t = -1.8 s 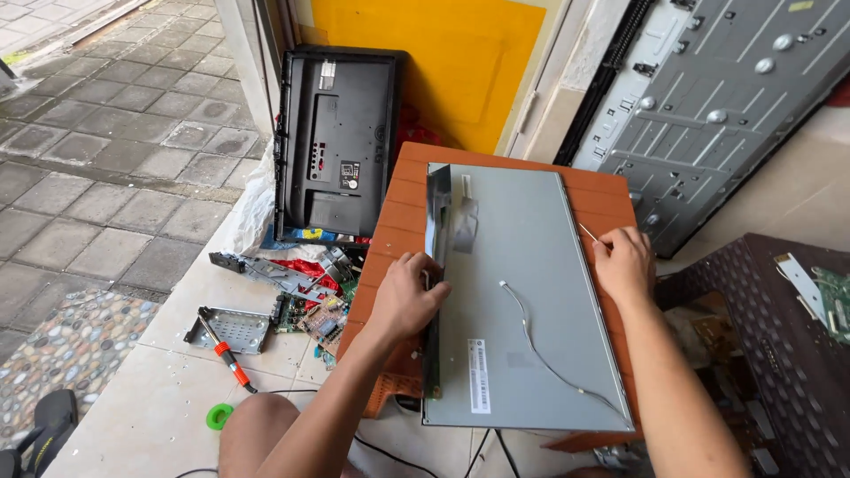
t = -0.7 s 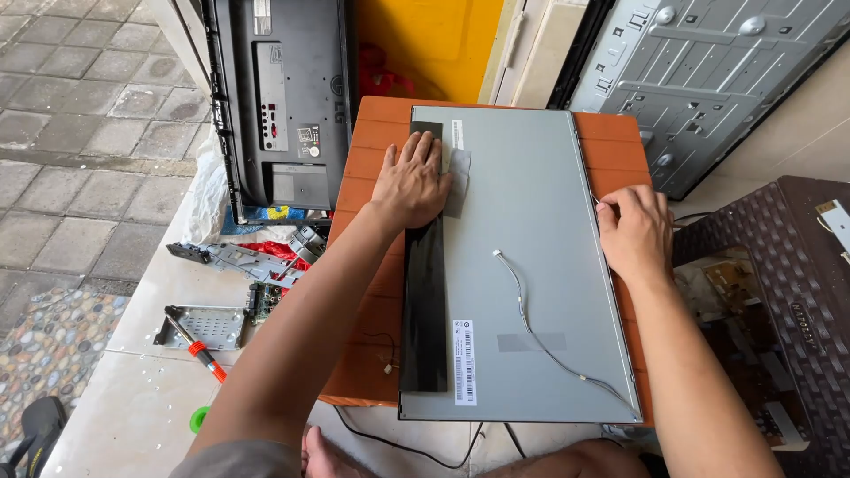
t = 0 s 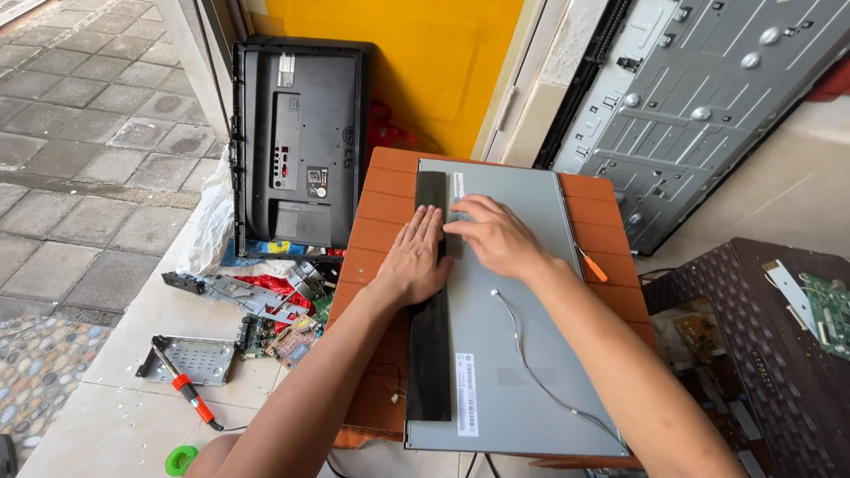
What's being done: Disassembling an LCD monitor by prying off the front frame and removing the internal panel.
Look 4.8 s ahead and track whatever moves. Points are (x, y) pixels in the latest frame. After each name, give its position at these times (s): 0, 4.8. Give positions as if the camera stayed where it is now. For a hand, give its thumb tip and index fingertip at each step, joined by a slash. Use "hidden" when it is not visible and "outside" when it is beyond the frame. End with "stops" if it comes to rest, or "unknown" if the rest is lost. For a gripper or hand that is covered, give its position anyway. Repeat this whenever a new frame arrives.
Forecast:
left hand: (448, 259)/(435, 208) outside
right hand: (467, 233)/(450, 229) outside

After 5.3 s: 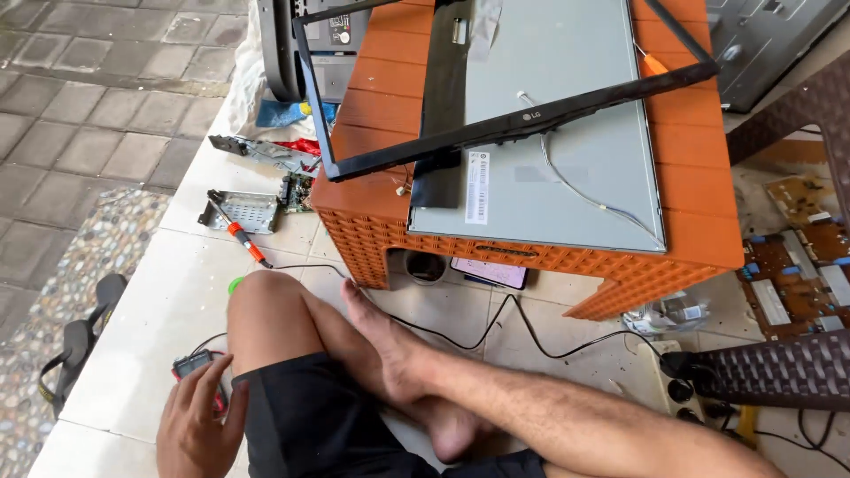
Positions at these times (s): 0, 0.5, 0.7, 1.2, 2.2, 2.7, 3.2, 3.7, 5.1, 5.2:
black monitor bezel frame: (498, 60) (498, 60) (498, 60) (437, 55) outside (8, 336) (20, 319) (31, 309) (30, 288) (30, 315)
orange-handled paintbrush: hidden hidden (766, 317) (538, 156) (67, 193) (101, 208) (108, 202) (146, 307) (204, 219) (202, 232)
left hand: (244, 389)/(227, 357) (259, 312)/(223, 271) (412, 209)/(398, 159) (434, 157)/(424, 139) (134, 348)/(142, 353) (147, 335)/(154, 344) (139, 335)/(151, 335) (156, 324)/(166, 322) (158, 329)/(166, 324) (140, 321)/(153, 319)

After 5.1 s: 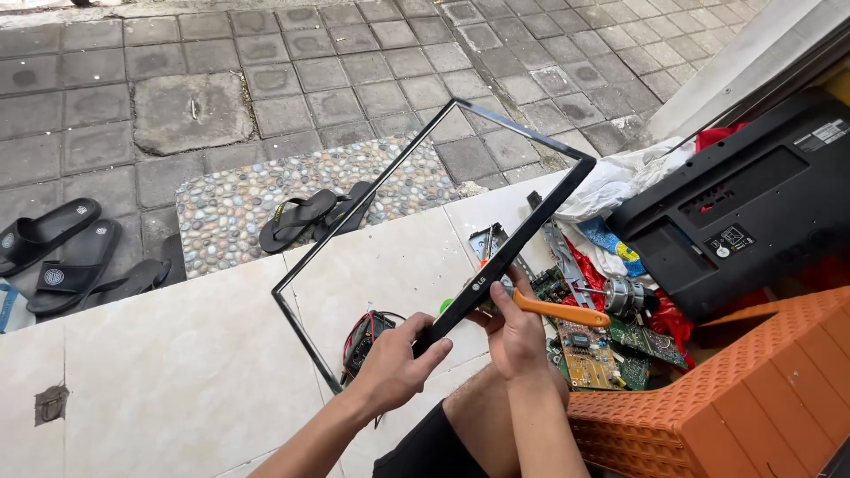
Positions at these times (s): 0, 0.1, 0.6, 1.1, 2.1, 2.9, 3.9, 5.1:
black monitor bezel frame: (432, 246) (414, 260) (396, 273) (367, 272) (362, 307) (396, 226) (293, 337) (294, 311)
orange-handled paintbrush: (542, 307) (529, 310) (509, 321) (501, 306) (570, 267) (645, 304) (414, 457) (465, 246)
left hand: (444, 344)/(439, 333) (446, 330)/(438, 322) (433, 319)/(432, 322) (437, 330)/(430, 324) (421, 380)/(415, 370) (370, 343)/(367, 320) (363, 307)/(401, 311) (399, 317)/(422, 354)
right hand: (496, 287)/(498, 260) (483, 292)/(484, 265) (484, 292)/(471, 283) (467, 300)/(465, 292) (532, 247)/(540, 242) (552, 279)/(552, 253) (382, 424)/(379, 406) (452, 245)/(456, 240)

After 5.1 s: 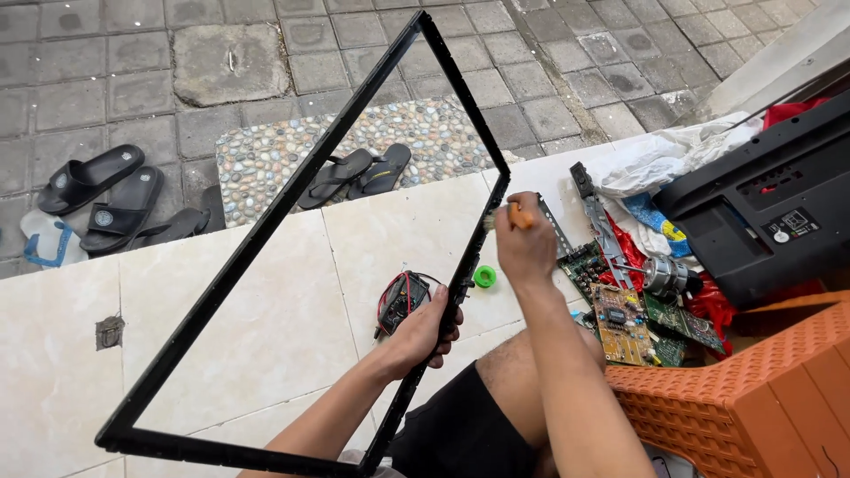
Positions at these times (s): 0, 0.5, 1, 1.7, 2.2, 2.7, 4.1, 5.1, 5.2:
black monitor bezel frame: (339, 266) (347, 192) (353, 188) (377, 187) (408, 251) (391, 249) (367, 220) (458, 41) (444, 39)
orange-handled paintbrush: (513, 216) (458, 324) (448, 336) (443, 340) (609, 286) (589, 289) (625, 238) (579, 290) (598, 285)
left hand: (441, 281)/(460, 320) (429, 192)/(455, 225) (428, 186)/(452, 218) (459, 194)/(483, 225) (503, 274)/(508, 308) (502, 302)/(498, 336) (474, 305)/(469, 337) (443, 190)/(469, 205) (424, 174)/(452, 190)
right hand: (500, 214)/(504, 209) (422, 327)/(422, 317) (420, 344)/(418, 338) (400, 339)/(395, 328) (581, 268)/(575, 253) (570, 257)/(565, 252) (620, 211)/(638, 201) (561, 251)/(548, 252) (564, 256)/(558, 253)

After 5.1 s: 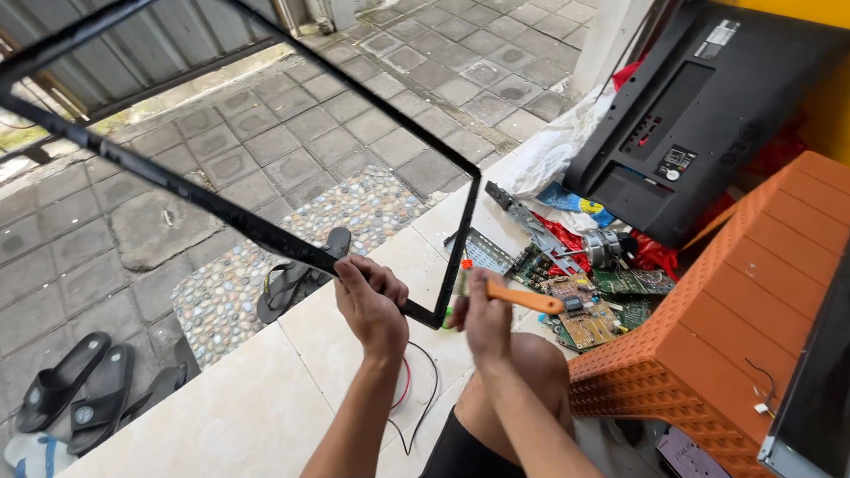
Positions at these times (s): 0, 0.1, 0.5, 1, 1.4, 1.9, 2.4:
black monitor bezel frame: (286, 146) (272, 150) (314, 165) (318, 199) (378, 244) (386, 246) (394, 278)
orange-handled paintbrush: (507, 295) (515, 285) (473, 271) (486, 278) (510, 270) (497, 265) (529, 178)
left hand: (332, 267)/(363, 268) (307, 261)/(341, 263) (280, 256)/(317, 266) (261, 278)/(297, 292) (278, 300)/(314, 322) (293, 293)/(324, 321) (276, 320)/(294, 356)
right hand: (475, 269)/(468, 273) (474, 273)/(471, 272) (457, 274)/(448, 261) (473, 279)/(476, 284) (486, 251)/(491, 239) (485, 257)/(489, 248) (499, 151)/(508, 140)

